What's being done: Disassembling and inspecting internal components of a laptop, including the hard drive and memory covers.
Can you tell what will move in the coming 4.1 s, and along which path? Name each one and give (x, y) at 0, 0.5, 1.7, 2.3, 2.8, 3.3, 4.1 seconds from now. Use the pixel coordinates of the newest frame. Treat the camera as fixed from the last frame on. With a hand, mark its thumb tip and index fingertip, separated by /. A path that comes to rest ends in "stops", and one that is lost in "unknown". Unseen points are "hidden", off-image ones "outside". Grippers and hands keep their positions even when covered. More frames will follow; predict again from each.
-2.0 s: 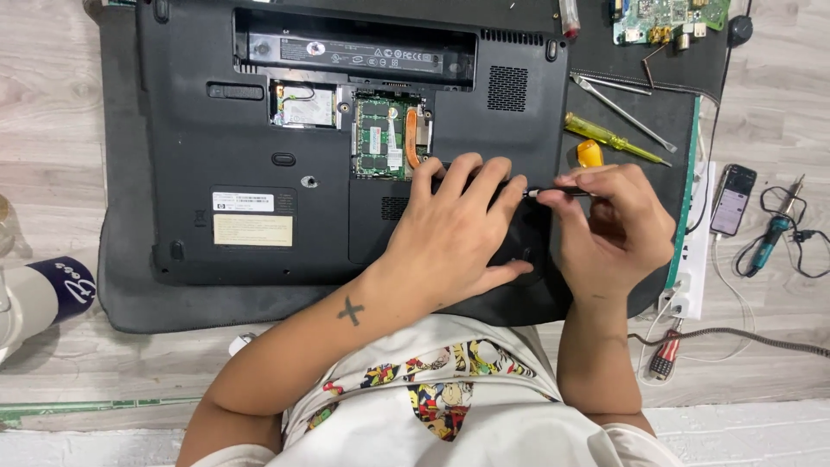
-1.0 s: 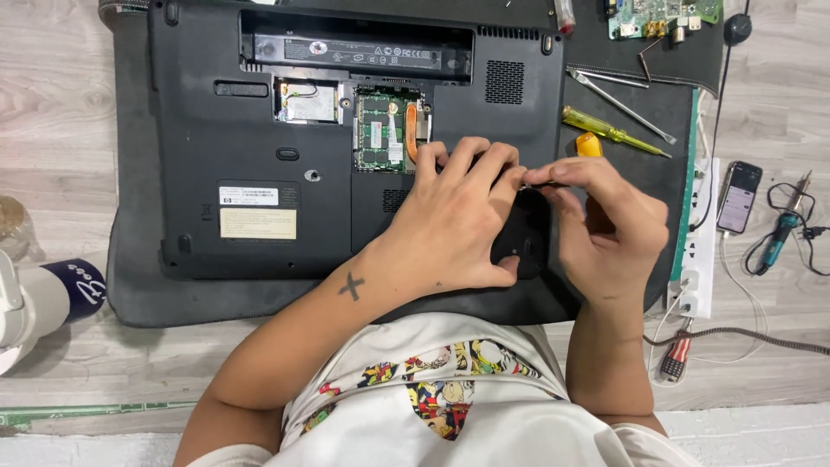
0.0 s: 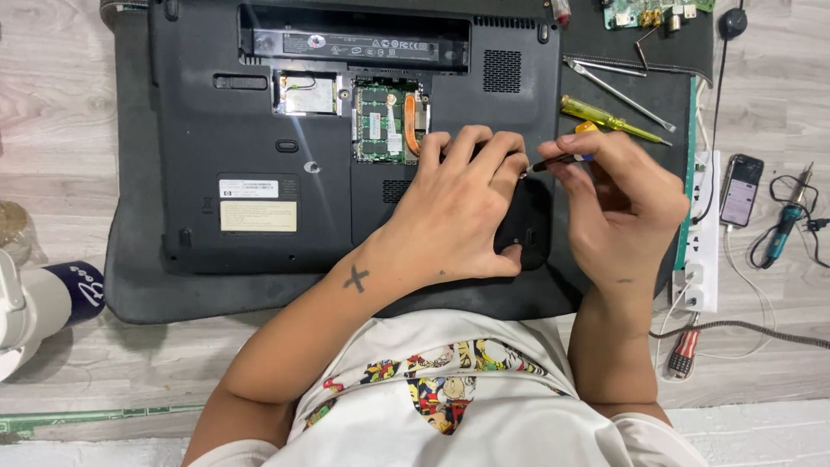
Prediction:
small black precision screwdriver with blue cap: (559, 161) (566, 233) (561, 245) (556, 244) (553, 244) stops
left hand: (516, 248)/(515, 165) (506, 245)/(517, 161) (506, 241)/(517, 160) (507, 245)/(517, 160) (505, 244)/(529, 159) (501, 240)/(534, 179) (503, 240)/(533, 182)
right hand: (563, 171)/(565, 145) (551, 233)/(579, 221) (548, 247)/(580, 239) (536, 251)/(553, 258) (550, 246)/(555, 252) (554, 268)/(548, 257) (536, 253)/(555, 254)

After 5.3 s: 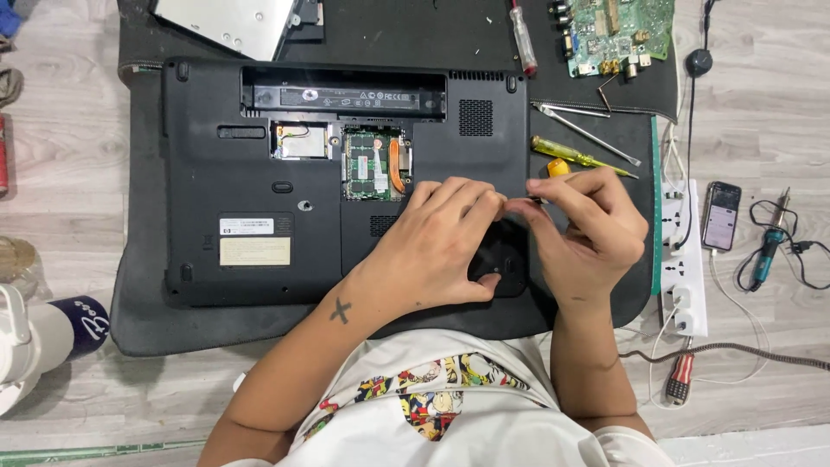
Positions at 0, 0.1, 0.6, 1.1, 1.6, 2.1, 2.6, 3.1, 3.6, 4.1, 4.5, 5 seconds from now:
small black precision screwdriver with blue cap: (536, 200) (533, 198) (529, 201) (536, 201) (555, 213) (556, 217) (602, 230) (552, 254) (535, 255) (536, 268) (527, 271) (528, 262)
left hand: (488, 276)/(498, 212) (489, 275)/(497, 213) (489, 278)/(496, 208) (485, 280)/(496, 215) (488, 280)/(498, 223) (492, 278)/(502, 225) (447, 262)/(450, 212) (400, 278)/(391, 226) (395, 278)/(390, 227) (429, 293)/(400, 226) (429, 290)/(394, 222) (427, 295)/(429, 239)
right hand: (520, 191)/(535, 179) (516, 192)/(522, 176) (526, 199)/(522, 183) (538, 196)/(543, 171) (566, 211)/(579, 204) (555, 218)/(554, 206) (584, 240)/(589, 225) (496, 272)/(543, 258) (480, 286)/(532, 261) (484, 285)/(532, 268) stops

